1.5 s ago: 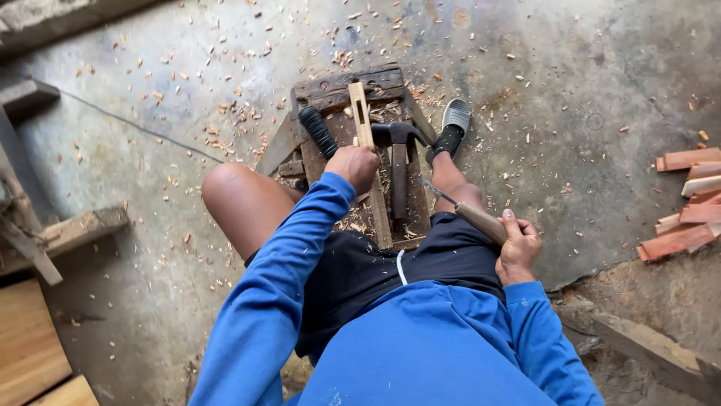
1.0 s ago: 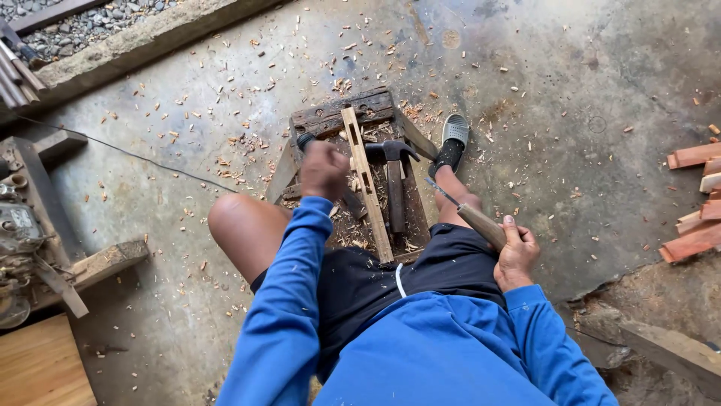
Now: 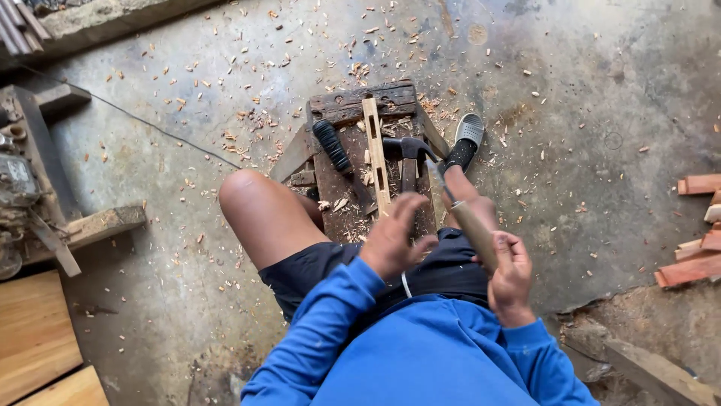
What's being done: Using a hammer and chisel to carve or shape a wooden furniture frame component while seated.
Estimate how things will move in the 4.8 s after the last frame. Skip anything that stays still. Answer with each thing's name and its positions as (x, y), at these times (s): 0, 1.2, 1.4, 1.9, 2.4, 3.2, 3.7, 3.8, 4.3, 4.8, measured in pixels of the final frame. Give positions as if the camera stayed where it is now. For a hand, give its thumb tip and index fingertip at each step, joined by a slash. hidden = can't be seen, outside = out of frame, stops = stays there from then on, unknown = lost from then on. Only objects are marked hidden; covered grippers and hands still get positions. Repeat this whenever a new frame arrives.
narrow chisel with a plain wooden handle: (466, 219) (440, 185) (434, 180) (447, 203) (457, 207) (456, 201) (512, 190) (514, 194) (537, 216) (547, 218)
wide chisel with a black wrapped handle: (342, 165) (342, 165) (296, 176) (302, 180) (339, 171) (420, 166) (483, 155) (487, 157) (516, 183) (525, 186)
left hand: (435, 241)/(422, 197) (373, 164)/(349, 130) (350, 164)/(311, 150) (311, 166)/(269, 153) (352, 179)/(323, 146) (427, 200)/(395, 135) (355, 282)/(372, 255) (351, 286)/(371, 251) (362, 220)/(357, 177) (370, 177)/(358, 129)
right hand: (502, 237)/(494, 235) (470, 205)/(471, 192) (464, 194)/(464, 184) (484, 225)/(473, 217) (490, 229)/(484, 222) (416, 213)/(438, 161) (468, 190)/(498, 161) (472, 194)/(499, 163) (496, 212)/(523, 183) (508, 214)/(535, 187)

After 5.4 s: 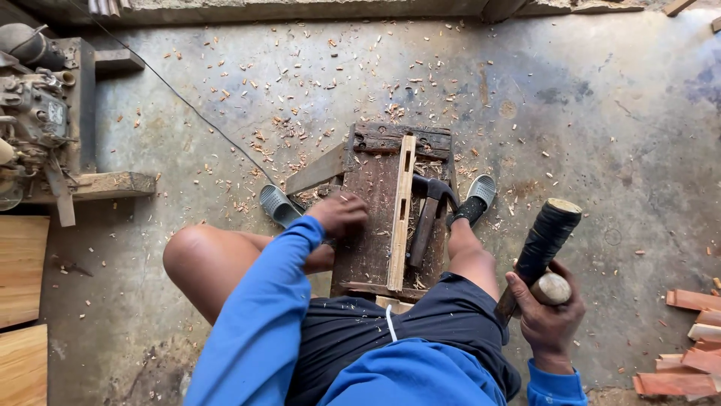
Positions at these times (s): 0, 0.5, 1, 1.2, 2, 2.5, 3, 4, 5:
narrow chisel with a plain wooden handle: (548, 289) (412, 263) (379, 231) (372, 217) (346, 208) (284, 208) (281, 195) (239, 125) (213, 119)
wide chisel with a black wrapped handle: (537, 255) (381, 218) (358, 239) (357, 229) (337, 222) (277, 222) (280, 215) (241, 151) (216, 144)
claw hammer: (429, 212) (429, 212) (429, 212) (425, 218) (381, 226) (336, 231) (337, 222) (302, 159) (281, 148)
pale wooden rail with two mortise slots: (402, 212) (402, 212) (402, 212) (402, 212) (402, 212) (402, 212) (402, 212) (402, 212) (478, 162)
left hand: (345, 228)/(365, 216) (395, 222)/(401, 196) (391, 256)/(391, 221) (382, 236)/(391, 218) (361, 239)/(367, 209) (296, 228)/(297, 199) (293, 213)/(295, 189) (260, 144)/(258, 121) (227, 127)/(237, 106)
right hand: (513, 277)/(542, 260) (397, 263)/(406, 228) (415, 198)/(441, 167) (416, 219)/(452, 207) (391, 247)/(392, 220) (405, 172)/(407, 145) (403, 234)/(402, 210) (422, 201)/(398, 186) (479, 156)/(463, 164)

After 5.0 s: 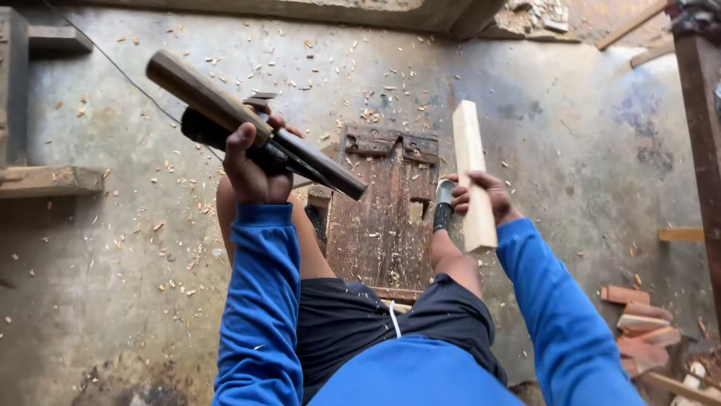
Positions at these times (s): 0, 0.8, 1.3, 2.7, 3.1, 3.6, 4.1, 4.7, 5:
narrow chisel with a plain wooden handle: (231, 113) (235, 115) (244, 112) (315, 141) (389, 169) (305, 176) (275, 178) (285, 175) (285, 170)
wide chisel with a black wrapped handle: (231, 140) (241, 141) (249, 141) (298, 154) (366, 184) (288, 194) (267, 200) (273, 194) (273, 193)
claw hammer: (300, 149) (301, 149) (307, 149) (347, 179) (411, 204) (436, 300) (427, 335) (427, 301) (433, 322)
pale wooden rail with two mortise slots: (474, 177) (402, 219) (397, 201) (400, 209) stops
left hand: (248, 123)/(255, 102) (249, 121)/(253, 104) (257, 123)/(261, 106) (307, 145)/(315, 140) (394, 198)/(397, 177) (319, 199)/(326, 184) (276, 185)/(288, 171) (289, 182)/(299, 164) (286, 180)/(295, 161)
right hand: (469, 171)/(452, 178) (398, 239)/(415, 205) (389, 228)/(404, 196) (415, 185)/(413, 155) (392, 228)/(401, 207) (452, 302)/(449, 276) (446, 328)/(427, 303) (447, 311)/(437, 289) (450, 327)/(438, 301)

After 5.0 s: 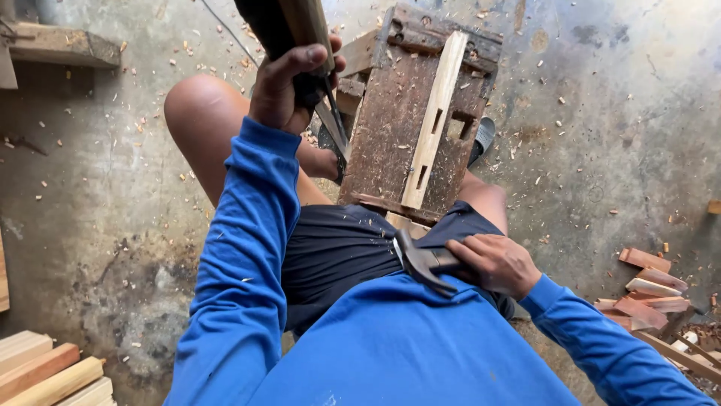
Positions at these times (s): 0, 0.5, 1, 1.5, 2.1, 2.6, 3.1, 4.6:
narrow chisel with a plain wooden handle: (315, 47) (313, 44) (308, 44) (367, 61) (400, 108) (415, 89) (416, 92) (399, 131)
wide chisel with a black wrapped handle: (297, 74) (296, 74) (293, 75) (350, 87) (372, 111) (397, 89) (396, 83) (384, 124)
claw hammer: (442, 259) (447, 248) (436, 244) (443, 225) (515, 245) (559, 320) (694, 393) (546, 247)
left hand: (315, 57)/(329, 40) (309, 48)/(325, 33) (303, 47)/(319, 33) (379, 73)/(379, 78) (400, 102)/(372, 110) (411, 91)/(378, 77) (414, 117)/(410, 70) (404, 148)/(371, 132)
right hand: (459, 267)/(453, 240) (462, 253)/(459, 226) (452, 258)/(452, 233) (443, 245)/(448, 238) (497, 248)/(489, 265) (549, 312)/(534, 312) (676, 380)/(658, 369) (533, 245)/(517, 242)

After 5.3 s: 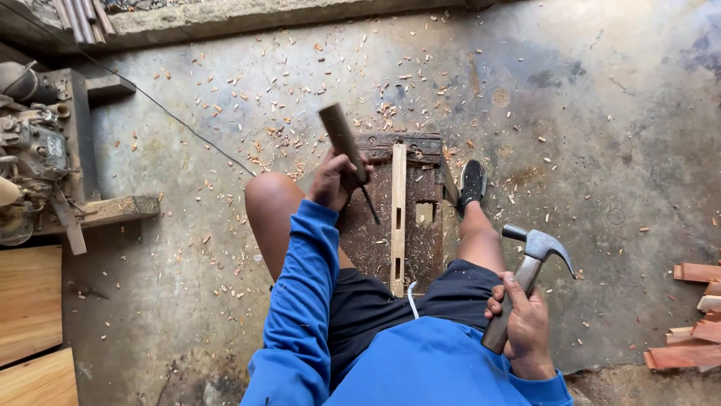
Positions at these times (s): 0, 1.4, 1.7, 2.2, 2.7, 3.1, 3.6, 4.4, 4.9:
narrow chisel with a plain wooden handle: (349, 156) (360, 121) (391, 146) (421, 208) stops
claw hammer: (525, 276) (492, 256) (491, 245) (477, 243) (471, 244) stops
left hand: (351, 166)/(357, 147) (371, 114)/(366, 114) (421, 147)/(411, 133) (432, 218)/(435, 198) (443, 210)/(434, 193) stops
right hand: (511, 275)/(501, 277) (480, 258)/(473, 262) (480, 246)/(473, 252) (468, 246)/(461, 251) (463, 246)/(456, 251) stops

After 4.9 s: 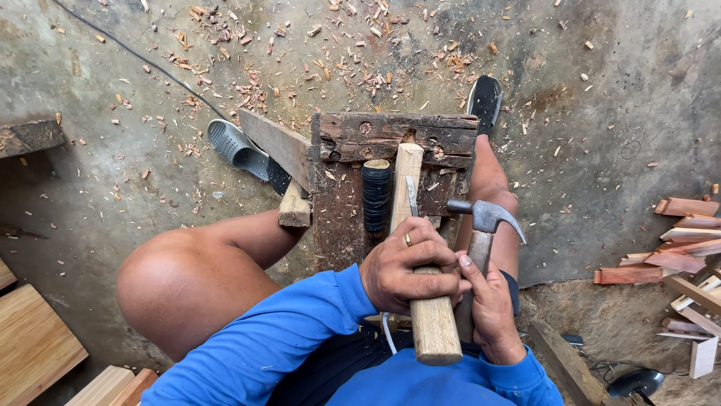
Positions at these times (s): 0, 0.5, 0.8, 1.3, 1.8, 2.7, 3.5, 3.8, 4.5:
narrow chisel with a plain wooden handle: (429, 288) (416, 220) (417, 195) (420, 153) (381, 170) (389, 149) (355, 258) (354, 243) (419, 186)
claw hammer: (479, 253) (584, 236) (483, 255) (513, 279) (533, 268) (538, 246) (562, 324) (508, 334) (492, 349)
left hand: (460, 302)/(458, 286) (456, 212)/(448, 201) (443, 176)/(444, 151) (457, 175)/(452, 149) (448, 174)/(424, 164) (448, 152)/(428, 141) (445, 262)/(419, 233) (422, 267)/(398, 231) (470, 209)/(448, 172)
right hand: (467, 259)/(457, 255) (541, 277)/(556, 235) (499, 312)/(552, 278) (488, 330)/(524, 296) (520, 289)/(512, 274) (527, 280)/(524, 250) (541, 351)/(532, 328) (499, 341)/(491, 327) (483, 362)/(475, 340)

